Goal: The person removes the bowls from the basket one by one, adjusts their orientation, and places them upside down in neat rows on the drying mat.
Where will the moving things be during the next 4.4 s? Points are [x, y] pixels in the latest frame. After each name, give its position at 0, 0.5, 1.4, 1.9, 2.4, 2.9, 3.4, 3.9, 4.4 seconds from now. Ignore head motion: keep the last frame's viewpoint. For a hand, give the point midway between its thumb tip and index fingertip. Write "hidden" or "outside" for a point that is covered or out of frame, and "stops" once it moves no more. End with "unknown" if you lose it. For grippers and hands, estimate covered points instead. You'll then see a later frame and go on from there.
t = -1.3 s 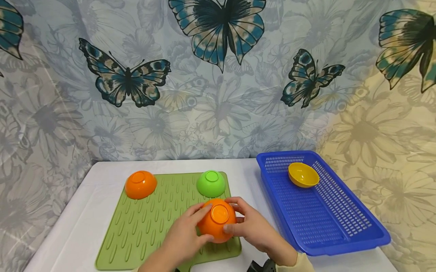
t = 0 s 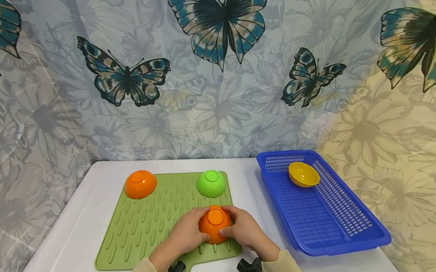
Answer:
yellow plastic bowl: [304, 175] [304, 175] [304, 175] [287, 176] [282, 176] [284, 175] [298, 169] [282, 163] [262, 172]
right hand: [225, 222] [241, 205] [323, 167] [304, 169] [294, 172] [299, 177] [311, 171] [298, 164] [277, 171]

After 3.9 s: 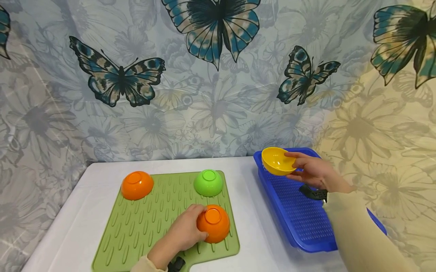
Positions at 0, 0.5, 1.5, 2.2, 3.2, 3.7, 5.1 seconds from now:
yellow plastic bowl: [279, 161] [258, 170] [226, 201] [218, 203] [226, 224] [223, 216] [147, 218]
left hand: [214, 225] [214, 223] [214, 198] [214, 217] [228, 244] [225, 216] [150, 220]
right hand: [294, 161] [274, 169] [242, 197] [247, 185] [239, 207] [236, 202] [158, 217]

